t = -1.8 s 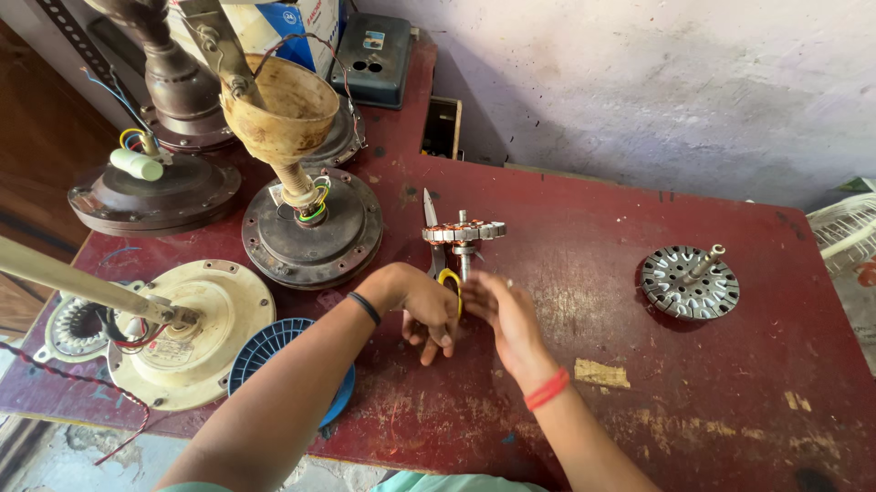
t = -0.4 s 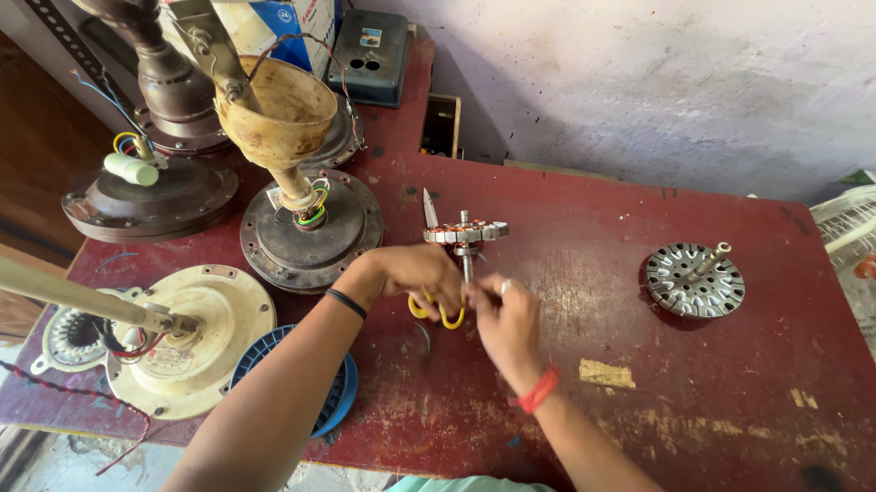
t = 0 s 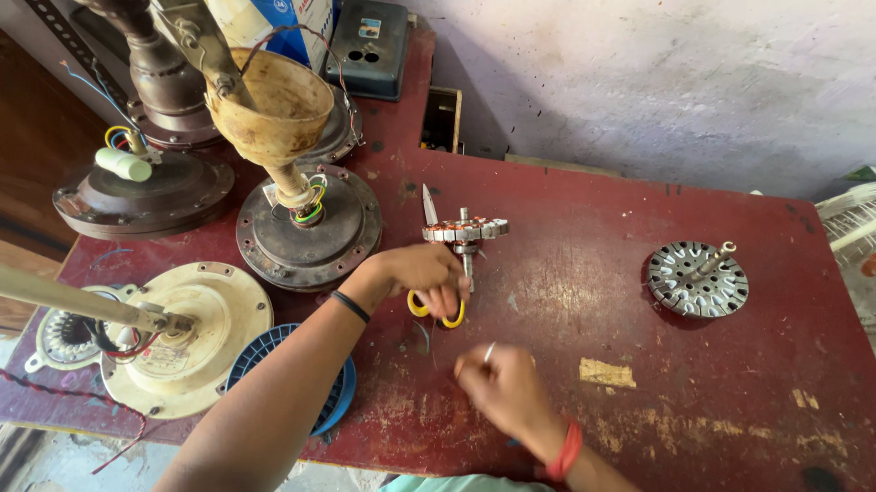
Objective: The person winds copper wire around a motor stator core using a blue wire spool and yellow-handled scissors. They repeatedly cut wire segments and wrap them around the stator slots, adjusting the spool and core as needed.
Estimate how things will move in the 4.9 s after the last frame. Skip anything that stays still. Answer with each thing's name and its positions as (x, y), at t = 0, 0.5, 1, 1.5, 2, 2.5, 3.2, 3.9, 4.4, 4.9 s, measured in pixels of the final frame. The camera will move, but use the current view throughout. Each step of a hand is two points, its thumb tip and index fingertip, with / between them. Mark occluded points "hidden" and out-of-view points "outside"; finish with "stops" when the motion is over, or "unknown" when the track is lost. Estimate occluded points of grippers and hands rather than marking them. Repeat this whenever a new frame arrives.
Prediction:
thin copper wire strand: (434, 355) hidden hidden hidden (451, 374) (445, 364) (449, 358) (453, 351) (450, 359) (447, 366)
left hand: (466, 281)/(462, 299) (438, 316)/(459, 312) (462, 321)/(459, 334) (448, 304)/(461, 296) (461, 265)/(465, 279) (409, 284)/(425, 298) (430, 330)/(448, 340) (439, 306)/(456, 301) (461, 290)/(461, 307) (434, 292)/(451, 294)
right hand: (464, 369)/(464, 376) (476, 302)/(470, 303) (478, 305)/(472, 306) (470, 361)/(465, 357) (456, 393)/(457, 393) (458, 393)/(458, 392) (481, 301)/(476, 307) (467, 320)/(467, 320) (467, 341)/(467, 340) (476, 317)/(472, 316)

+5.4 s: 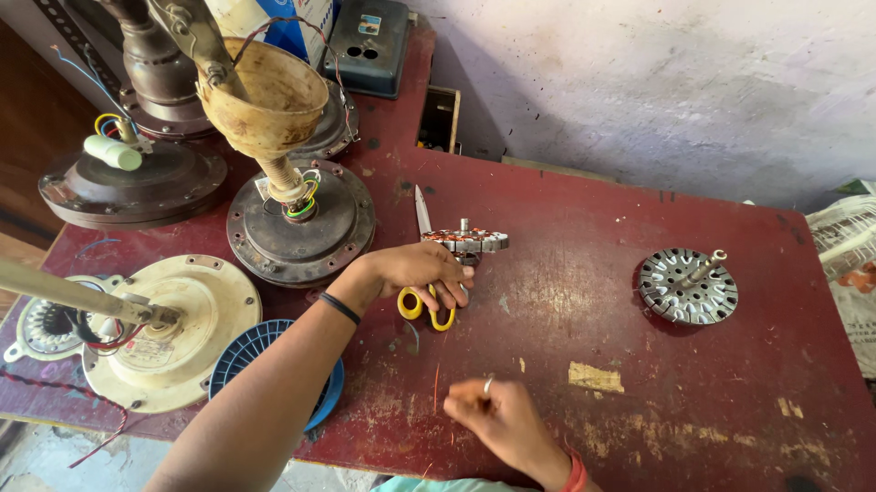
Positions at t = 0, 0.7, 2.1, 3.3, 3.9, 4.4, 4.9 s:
thin copper wire strand: (438, 376) (414, 361) (413, 334) (465, 384) (445, 348) (429, 354) (430, 354)
left hand: (469, 273)/(465, 289) (453, 272)/(450, 290) (391, 300)/(413, 319) (451, 253)/(444, 269) (450, 258)/(439, 281) (415, 203)/(399, 218) (327, 442)/(299, 320)
right hand: (449, 407)/(450, 400) (455, 286)/(459, 277) (464, 292)/(461, 288) (464, 333)/(458, 325) (451, 419)/(456, 397) (496, 389)/(495, 372) (472, 385)/(469, 374)

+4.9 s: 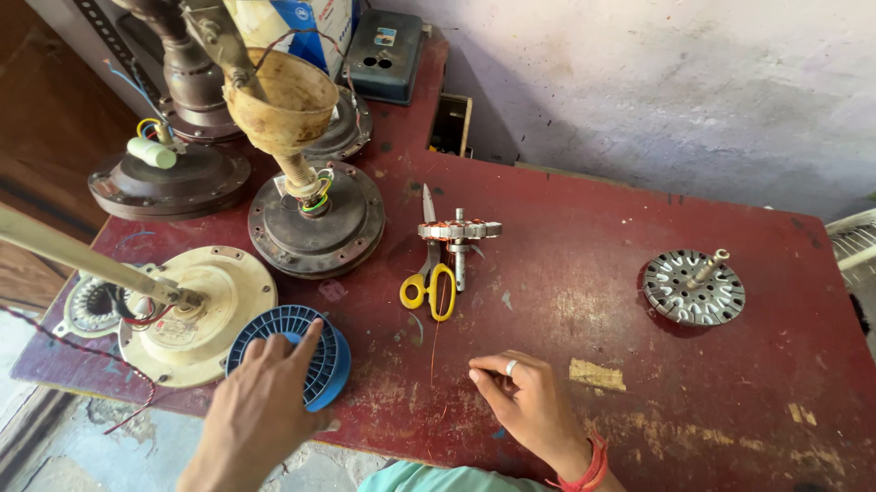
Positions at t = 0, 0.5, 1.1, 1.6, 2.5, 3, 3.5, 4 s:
blue spool of copper wire: (289, 357) (384, 351) (459, 279) (450, 285) (384, 276) (319, 287) (285, 361) (297, 361)
thin copper wire strand: (434, 344) hidden hidden hidden hidden hidden (387, 342) (384, 350)
left hand: (335, 421)/(313, 308) (356, 336)/(339, 278) (428, 267)/(410, 236) (401, 262)/(405, 239) (400, 298)/(361, 224) (354, 296)/(310, 233) (336, 384)/(301, 312) (458, 239)/(426, 259)
right hand: (473, 374)/(472, 364) (442, 377)/(450, 316) (508, 300)/(451, 320) (446, 320)/(431, 304) (408, 414)/(406, 404) (422, 377)/(399, 361) (448, 303)/(448, 294) (429, 333)/(428, 316)

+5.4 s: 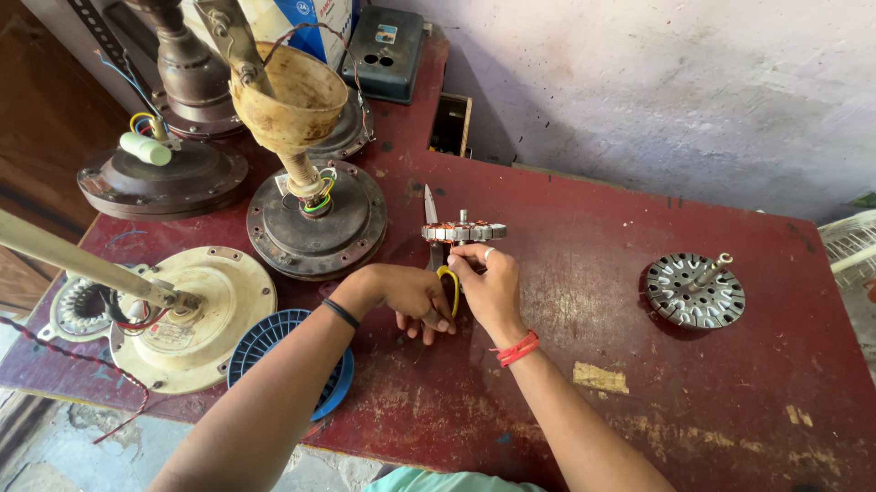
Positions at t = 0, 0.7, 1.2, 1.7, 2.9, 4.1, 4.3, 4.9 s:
thin copper wire strand: hidden (435, 363) (427, 365) (419, 368) hidden (453, 347) (449, 354) (407, 376)
left hand: (442, 328)/(451, 330) (453, 268)/(457, 277) (438, 296)/(447, 296) (456, 256)/(460, 268) (441, 325)/(451, 327) (456, 269)/(459, 276) (458, 253)/(462, 269) (399, 265)/(412, 274)
right hand: (455, 257)/(455, 248) (438, 388)/(438, 380) (458, 268)/(457, 259) (436, 404)/(443, 395) (450, 254)/(452, 245) (460, 389)/(459, 386) (446, 411)/(450, 407) (447, 404)/(448, 403)

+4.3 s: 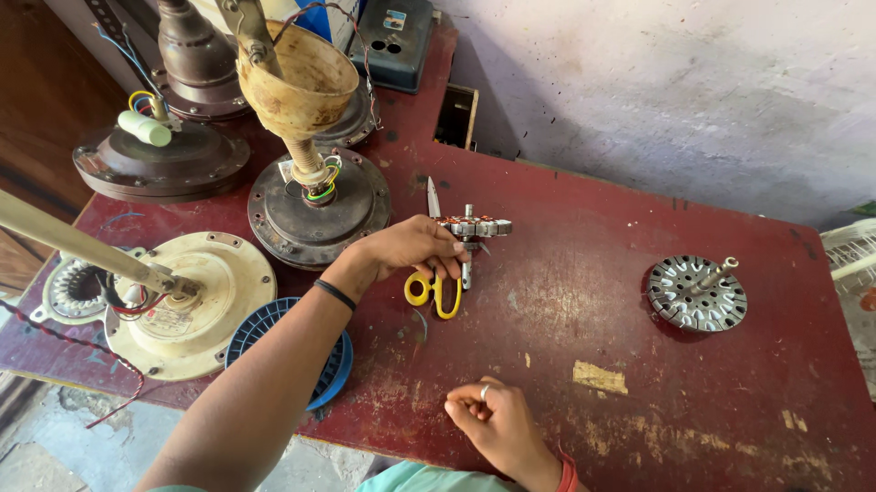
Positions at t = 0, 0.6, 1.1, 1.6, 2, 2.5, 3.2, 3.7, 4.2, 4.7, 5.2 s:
blue spool of copper wire: (289, 354) (289, 354) (289, 354) (289, 354) (289, 354) (289, 354) (289, 354) (440, 325) (457, 250) (450, 255) (438, 258)
thin copper wire strand: (449, 348) (407, 370) (372, 387) (447, 356) (400, 372) (418, 353) (416, 352) (414, 354) (413, 357) (454, 335) (445, 341)
left hand: (460, 248)/(464, 264) (400, 259)/(413, 268) (436, 312)/(448, 320) (453, 264)/(454, 277) (446, 303)/(446, 309) (430, 261)/(427, 262) (313, 430)/(294, 327) (410, 313)/(388, 248) (420, 233)/(397, 203) (446, 256)/(399, 182) (455, 280)/(397, 187)
right hand: (446, 405)/(449, 402) (447, 398)/(448, 398) (451, 250)/(451, 242) (447, 413)/(447, 408) (455, 258)/(454, 250) (466, 405)/(469, 391) (438, 392)/(434, 383) (521, 281)/(461, 269) (433, 321)/(413, 322) (480, 382)/(472, 369) (435, 384)/(419, 397)

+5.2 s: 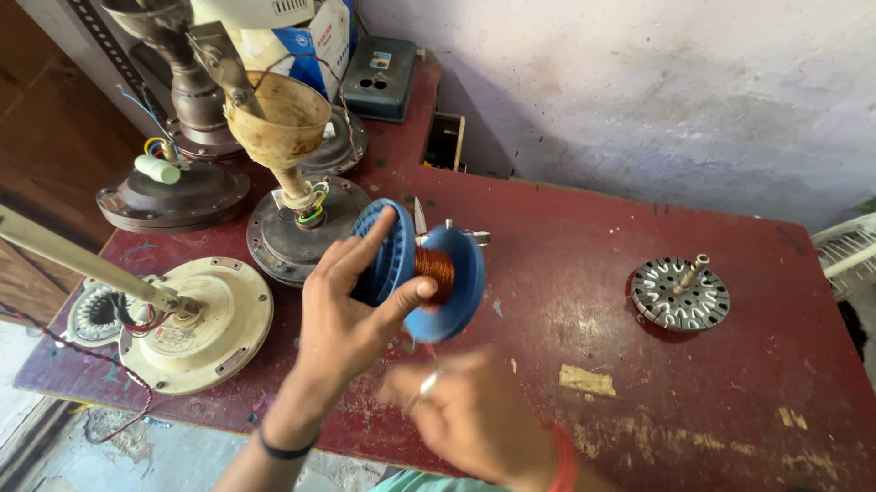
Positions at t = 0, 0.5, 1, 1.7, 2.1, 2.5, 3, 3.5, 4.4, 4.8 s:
blue spool of copper wire: (419, 273) (364, 276) (352, 339) (307, 355) stops
thin copper wire strand: (430, 351) hidden hidden hidden (414, 342) (418, 339) (448, 292) (451, 294) (446, 331) (432, 350)
left hand: (433, 292)/(381, 211) (403, 295)/(351, 228) (331, 334)/(326, 258) (335, 411)/(335, 311) (419, 221)/(413, 246) (433, 253)/(425, 271) (429, 300)/(443, 304) (437, 294)/(448, 287) (437, 309)/(446, 308) (455, 266)/(461, 276)
right hand: (417, 390)/(402, 401) (421, 335)/(404, 332) (413, 296)/(411, 290) (428, 291)/(424, 280) (420, 273)/(426, 256) (406, 290)/(405, 272) (451, 294)/(447, 289) (459, 303)/(454, 298) (453, 339)/(449, 338) (426, 386)/(431, 381)

